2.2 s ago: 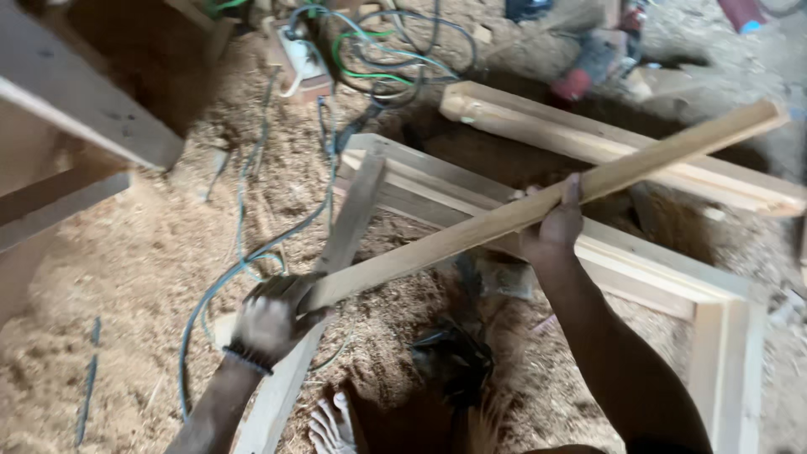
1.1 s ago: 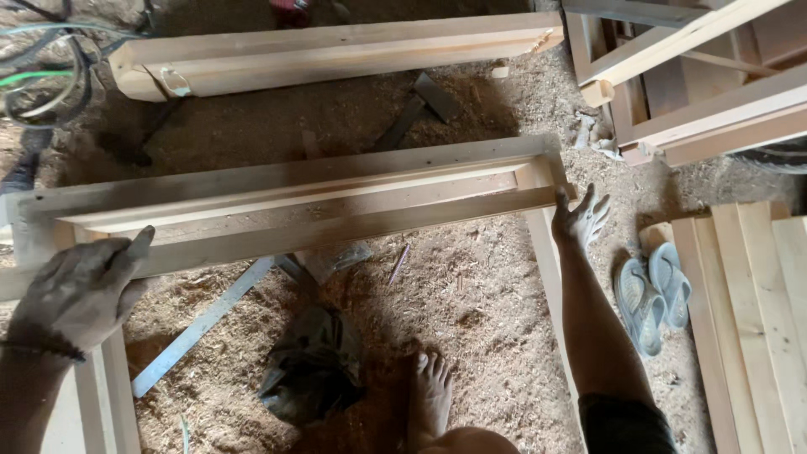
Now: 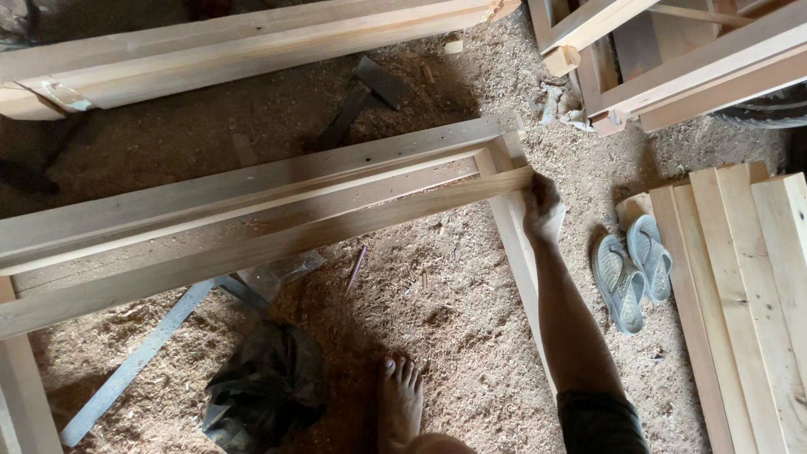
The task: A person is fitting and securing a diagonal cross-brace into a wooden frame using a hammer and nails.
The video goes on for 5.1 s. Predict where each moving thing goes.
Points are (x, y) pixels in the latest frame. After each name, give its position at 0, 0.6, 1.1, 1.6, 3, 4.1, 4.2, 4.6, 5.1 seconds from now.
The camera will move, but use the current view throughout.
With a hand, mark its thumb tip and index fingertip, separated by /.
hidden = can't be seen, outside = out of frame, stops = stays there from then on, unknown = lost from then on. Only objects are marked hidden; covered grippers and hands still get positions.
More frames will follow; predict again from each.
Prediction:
long thin wooden strip: (246, 256) (244, 254) (242, 222) (246, 222) (273, 220) stops
black plastic bag: (265, 388) (265, 388) (265, 388) (265, 388) (291, 391) (421, 274) stops
left hand: (420, 399)/(418, 369) (420, 398)/(418, 372) (397, 371)/(405, 356) (67, 327)/(75, 325) (259, 425)/(256, 417) (256, 297)/(260, 287) (258, 293)/(258, 282) (272, 286)/(268, 273) (265, 283)/(262, 280)
right hand: (525, 189)/(529, 176) (526, 191)/(531, 180) (514, 153)/(520, 145) (518, 147)/(516, 141) (297, 356)/(291, 348) (308, 278)/(292, 249) (307, 279)/(296, 249) (308, 278)/(301, 252) (304, 283)/(296, 256)

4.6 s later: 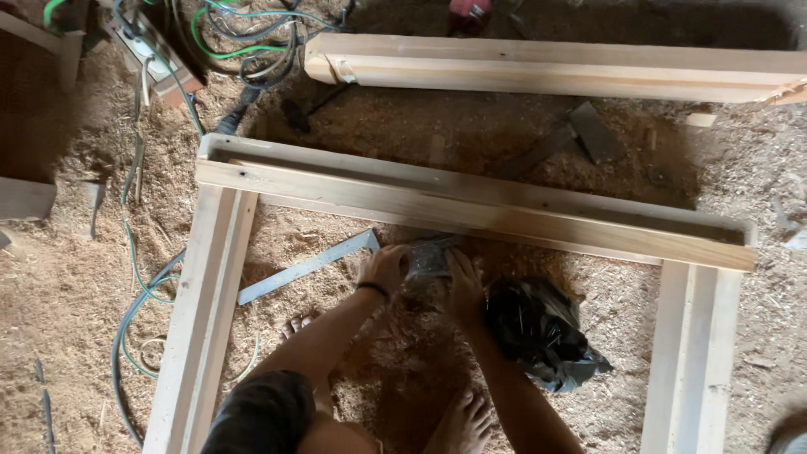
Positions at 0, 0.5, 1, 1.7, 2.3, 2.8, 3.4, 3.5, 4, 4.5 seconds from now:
thick grooved wooden beam: (561, 68) (561, 68) (561, 68) (522, 51) (505, 51) (509, 38) stops
ball-peen hammer: (320, 102) (320, 102) (320, 102) (320, 102) (320, 102) (349, 111) (382, 151) (368, 162) (300, 219) (324, 217)
left hand: (407, 267)/(409, 254) (403, 261)/(402, 258) (417, 262)/(418, 258) (411, 259)/(412, 254) (419, 265)/(420, 259) (409, 259)/(408, 260) (374, 229)/(382, 236) (354, 223)/(366, 226) (251, 211)/(265, 213) (262, 238)/(269, 231)
right hand: (439, 276)/(445, 252) (436, 280)/(440, 254) (370, 106)/(381, 85) (397, 3)/(428, 20) outside (356, 108)/(355, 104) (375, 166)/(393, 153) (352, 173)/(377, 162) (280, 244)/(300, 218) (297, 240)/(314, 218)

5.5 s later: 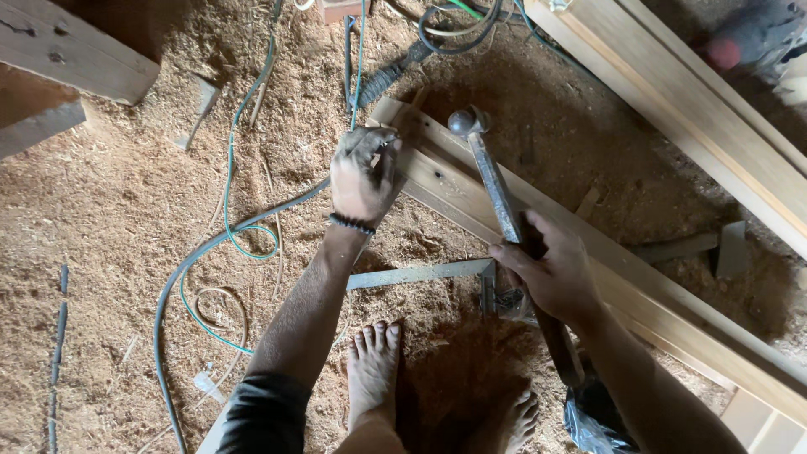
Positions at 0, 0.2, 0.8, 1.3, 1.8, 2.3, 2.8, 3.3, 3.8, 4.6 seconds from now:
ball-peen hammer: (512, 233) (511, 231) (472, 208) (472, 193) (455, 195) (473, 234) (477, 237) (466, 224) (444, 184) (440, 201)
left hand: (394, 145)/(395, 142) (393, 145)/(394, 144) (398, 154)/(398, 148) (400, 155)/(398, 152) (396, 160)/(398, 153) (382, 166)/(385, 143) (388, 165)/(393, 136) (390, 162)/(386, 159) (384, 165)/(380, 162) (386, 169)/(385, 164)
right hand: (495, 245)/(501, 242) (493, 249)/(500, 234) (469, 240)/(473, 212) (488, 230)/(490, 185) (481, 231)/(474, 187) (491, 253)/(488, 207) (489, 255)/(485, 209) (482, 251)/(480, 207) (486, 232)/(483, 187) (469, 222)/(464, 178)

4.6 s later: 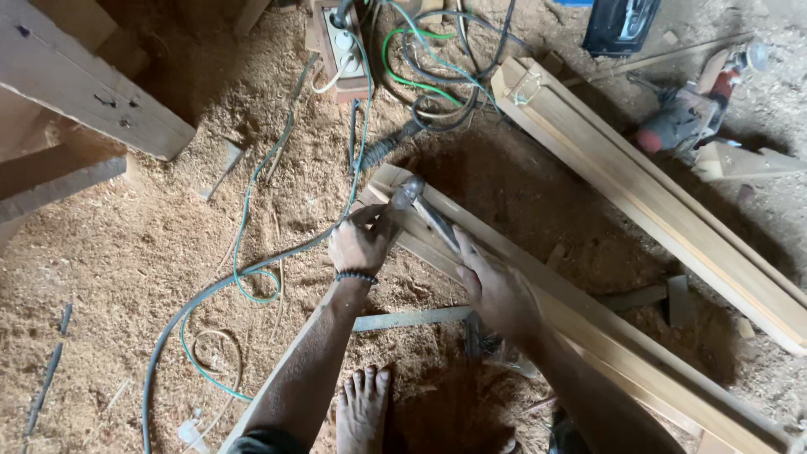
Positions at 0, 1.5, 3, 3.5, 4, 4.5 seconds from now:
ball-peen hammer: (449, 240) outside outside outside outside outside
left hand: (385, 222)/(384, 218) outside outside outside stops
right hand: (458, 267)/(453, 231) outside outside outside outside outside

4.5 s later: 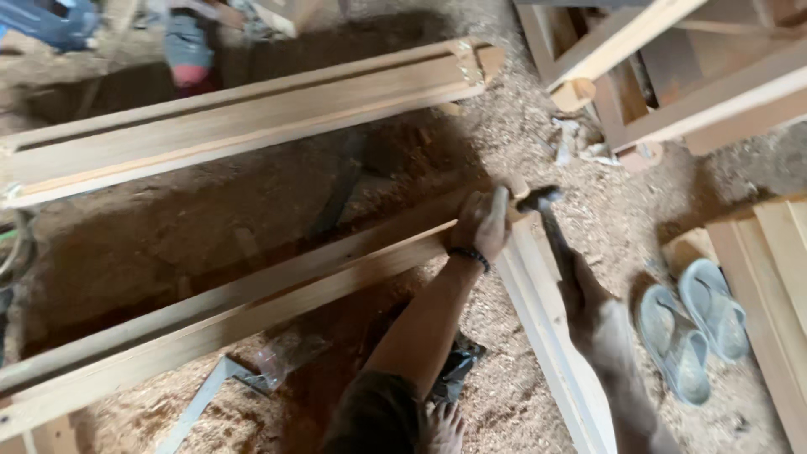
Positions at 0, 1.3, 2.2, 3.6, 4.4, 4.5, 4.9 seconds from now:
long thin wooden strip: (258, 317) (258, 317) (347, 290) (357, 271) (450, 264) stops
ball-peen hammer: (559, 250) (486, 320) stops
black plastic bag: (454, 366) (403, 359) (435, 276) hidden hidden hidden hidden
left hand: (501, 218)/(504, 198) (368, 339)/(358, 323) (428, 245)/(429, 227) (444, 216)/(436, 215) (444, 227)/(439, 223) stops
right hand: (557, 282)/(566, 256) (367, 315)/(377, 309) (522, 215)/(522, 210) (513, 179)/(512, 173) (500, 174)/(502, 179) stops

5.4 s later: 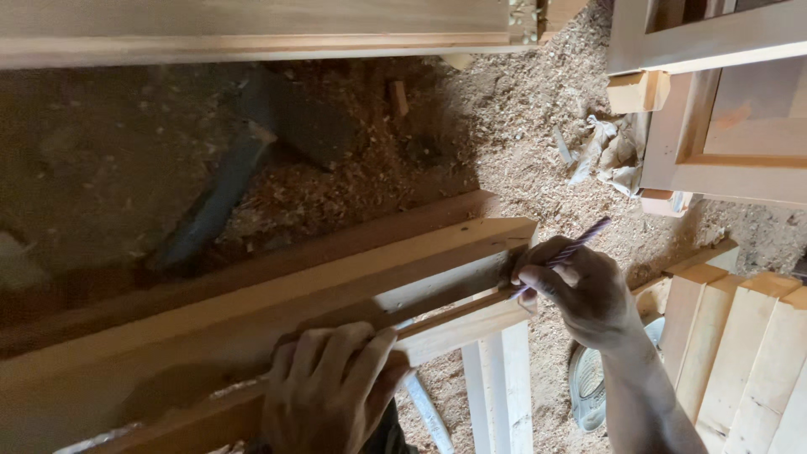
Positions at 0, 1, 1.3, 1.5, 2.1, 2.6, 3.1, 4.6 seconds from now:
long thin wooden strip: (221, 419) outside outside outside outside outside outside outside
pink striped pencil: (564, 255) outside outside outside outside outside outside outside
left hand: (406, 350)/(394, 337) outside outside outside outside outside outside outside
right hand: (525, 277)/(520, 275) outside outside outside outside outside outside outside

